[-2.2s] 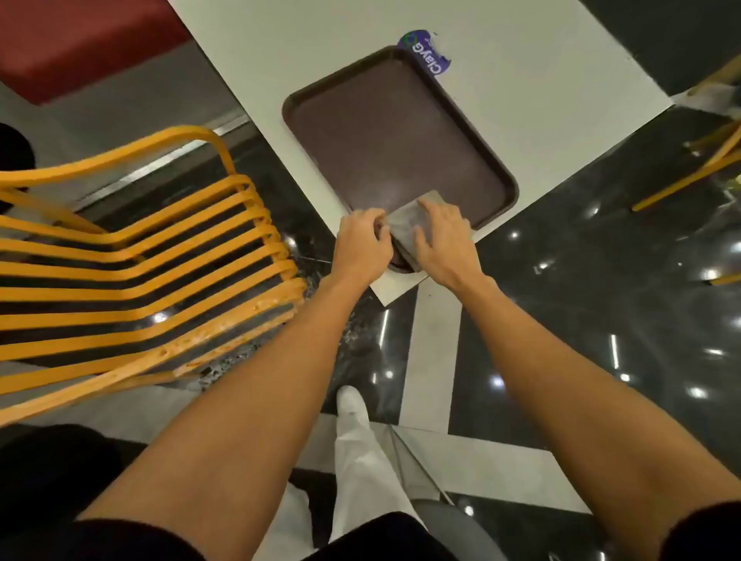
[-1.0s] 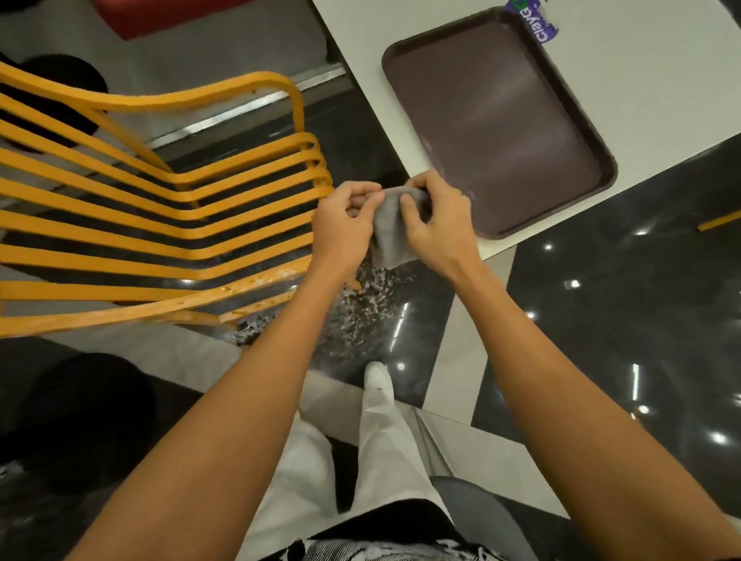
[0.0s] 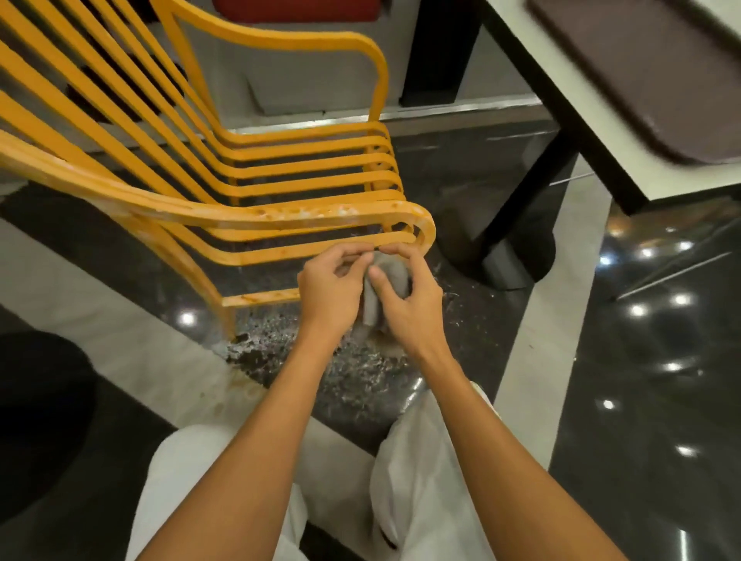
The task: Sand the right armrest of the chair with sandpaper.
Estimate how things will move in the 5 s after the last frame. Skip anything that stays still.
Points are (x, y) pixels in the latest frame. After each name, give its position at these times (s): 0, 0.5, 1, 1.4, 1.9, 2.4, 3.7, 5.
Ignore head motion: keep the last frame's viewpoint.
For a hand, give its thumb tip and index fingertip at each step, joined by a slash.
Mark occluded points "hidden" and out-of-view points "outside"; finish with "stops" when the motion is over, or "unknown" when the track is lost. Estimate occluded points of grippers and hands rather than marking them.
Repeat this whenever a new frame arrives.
gray sandpaper sheet: (382, 287) (419, 342) (432, 294) (425, 224) (412, 227) (407, 233) (417, 235) (424, 237)
left hand: (368, 256)/(374, 249) (388, 296)/(395, 289) (419, 246)/(421, 238) (387, 206)/(389, 194) (373, 217)/(366, 198) (374, 213)/(369, 199) (388, 213)/(381, 200) (397, 214)/(390, 199)
right hand: (377, 268)/(385, 250) (420, 335)/(420, 306) (427, 267)/(434, 253) (418, 201)/(417, 197) (405, 204)/(402, 199) (394, 206)/(393, 204) (408, 209)/(404, 206) (418, 210)/(416, 208)

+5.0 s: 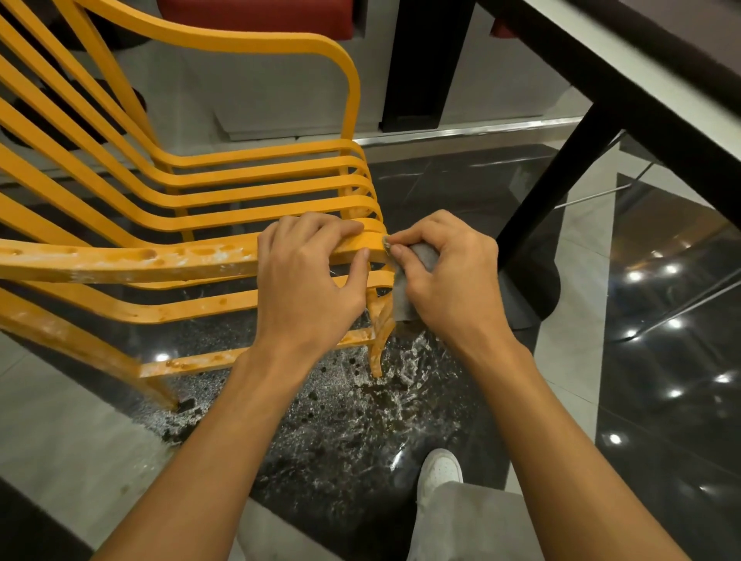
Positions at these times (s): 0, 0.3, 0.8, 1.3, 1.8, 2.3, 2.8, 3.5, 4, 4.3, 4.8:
gray sandpaper sheet: (408, 283) (411, 284) (423, 279) (424, 291) (429, 290) (430, 295) (433, 295) (437, 311) (437, 317) (439, 310) (406, 277)
left hand: (365, 250)/(355, 228) (375, 250)/(362, 227) (378, 246)/(366, 225) (378, 247)/(368, 226) (379, 246)/(370, 226) (379, 247)/(370, 228) (378, 247)/(370, 226) (377, 247)/(369, 226) (376, 249)/(368, 228) (375, 249)/(367, 228) (324, 254)/(306, 219)
right hand: (396, 244)/(393, 241) (400, 247)/(398, 243) (415, 242)/(412, 242) (417, 249)/(413, 247) (424, 247)/(420, 246) (422, 251)/(417, 249) (424, 247)/(419, 248) (430, 260)/(426, 263) (430, 269)/(426, 273) (430, 262)/(427, 266) (388, 238)/(381, 232)

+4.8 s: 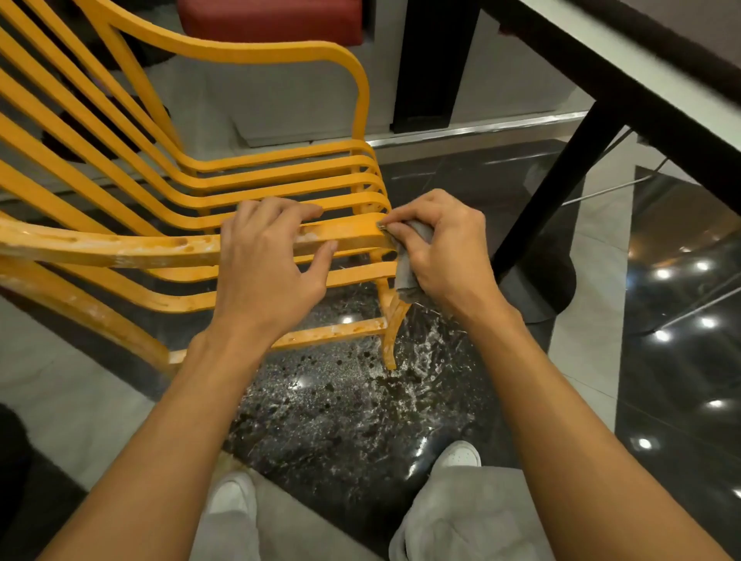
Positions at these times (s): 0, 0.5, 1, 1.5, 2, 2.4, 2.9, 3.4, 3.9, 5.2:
gray sandpaper sheet: (409, 260) (377, 258) (365, 262) (369, 257) (353, 265) (359, 261) (334, 262) (343, 262) (324, 260) (313, 260)
left hand: (333, 240)/(316, 209) (270, 249)/(252, 224) (276, 241)/(266, 224) (273, 241)/(266, 224) (266, 247)/(253, 225) (258, 244)/(245, 223) (253, 245)/(243, 226) (247, 243)/(236, 225) (244, 245)/(232, 224) (229, 248)/(218, 229)
right hand: (391, 225)/(385, 219) (353, 216)/(347, 217) (334, 225)/(327, 226) (342, 218)/(337, 218) (323, 228)/(316, 225) (322, 230)/(315, 228) (306, 224)/(302, 223) (305, 230)/(299, 228) (297, 221)/(294, 221) (283, 225)/(279, 224)

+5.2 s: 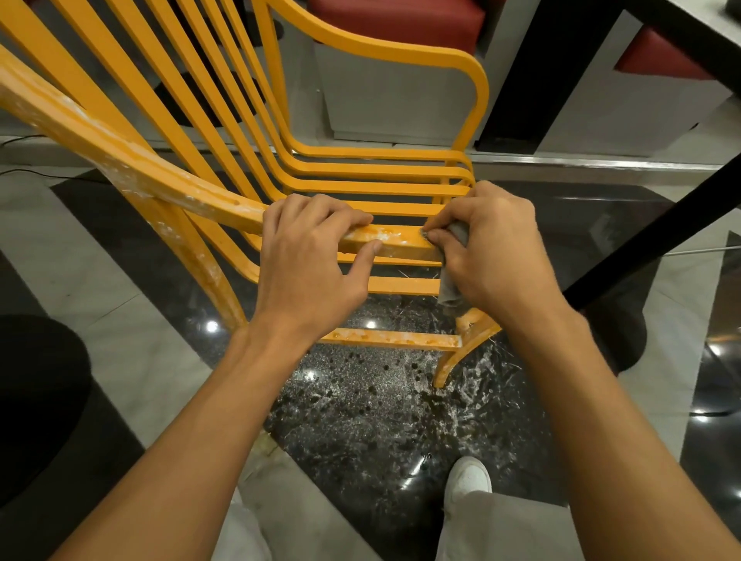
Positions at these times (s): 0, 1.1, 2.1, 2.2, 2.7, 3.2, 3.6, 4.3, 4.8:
gray sandpaper sheet: (452, 268) (439, 270) (422, 266) (425, 277) (429, 267) (406, 269) (414, 277) (406, 267) (383, 260)
left hand: (377, 240)/(364, 218) (365, 239)/(352, 217) (354, 237)/(341, 216) (354, 236)/(342, 217) (354, 235)/(340, 216) (349, 237)/(340, 216) (344, 235)/(332, 214) (319, 236)/(310, 209) (313, 232)/(307, 207)
right hand: (430, 228)/(425, 226) (413, 233)/(408, 231) (400, 229)/(394, 226) (396, 236)/(392, 232) (403, 225)/(399, 224) (380, 232)/(375, 230) (382, 236)/(376, 233) (376, 226)/(371, 225) (360, 220)/(356, 218)

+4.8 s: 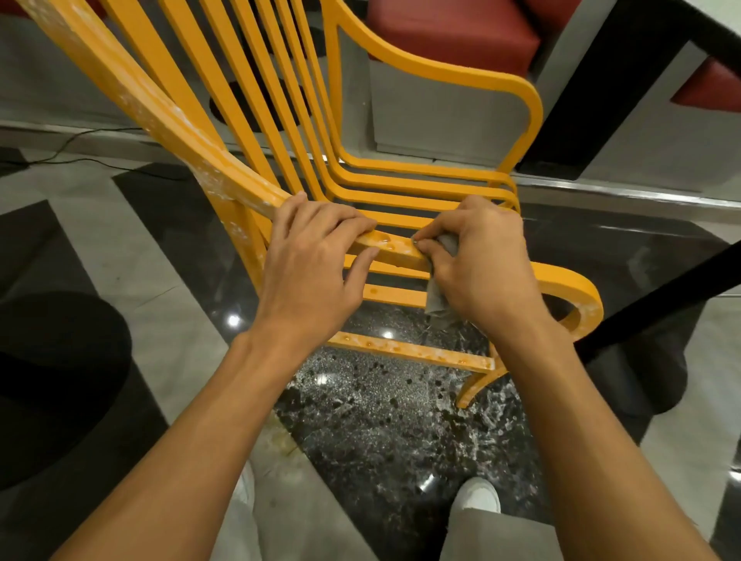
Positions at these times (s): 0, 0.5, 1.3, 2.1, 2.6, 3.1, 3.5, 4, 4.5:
gray sandpaper sheet: (439, 278) (456, 284) (428, 278) (450, 285) (417, 277) (430, 279) (422, 280) (387, 267) (403, 275)
left hand: (374, 244)/(370, 220) (373, 242)/(366, 220) (374, 240)/(366, 221) (373, 240)/(365, 219) (361, 238)/(351, 208) (354, 235)/(343, 209) (295, 228)/(288, 205) (293, 221)/(204, 179) (295, 218)/(209, 176)
right hand: (421, 237)/(416, 234) (426, 241)/(421, 240) (406, 239)/(403, 237) (419, 240)/(414, 241) (393, 238)/(390, 236) (398, 237)/(395, 236) (392, 239)/(389, 237) (366, 228)/(363, 226) (370, 233)/(368, 230)

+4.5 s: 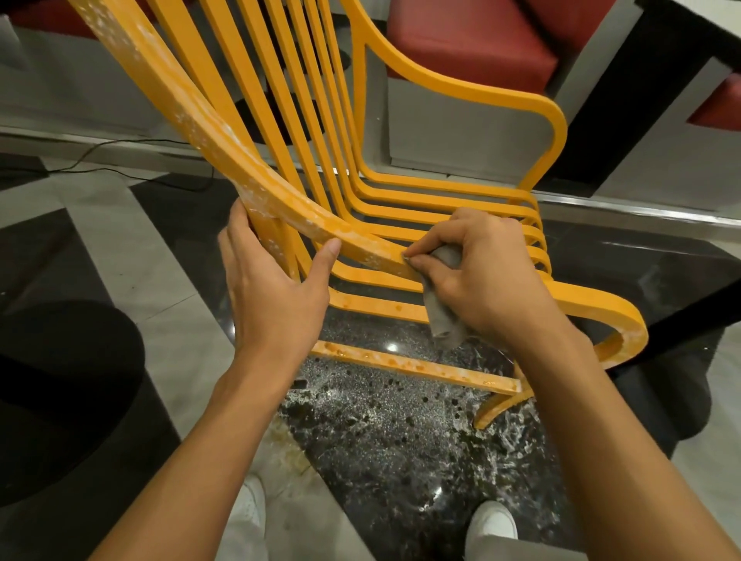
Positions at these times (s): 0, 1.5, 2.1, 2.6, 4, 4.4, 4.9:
gray sandpaper sheet: (443, 296) (425, 288) (416, 290) (414, 283) (379, 275) (396, 280) (374, 266)
left hand: (336, 237)/(249, 192) (336, 236)/(249, 188) (334, 236)/(249, 189) (326, 235)/(254, 189) (306, 225)/(258, 189) (301, 222)/(258, 189) (293, 218)/(257, 189)
right hand: (411, 252)/(408, 249) (396, 253)/(396, 242) (391, 251)/(384, 244) (391, 237)/(384, 235) (354, 237)/(350, 232) (359, 240)/(355, 234) (351, 226)/(348, 224)

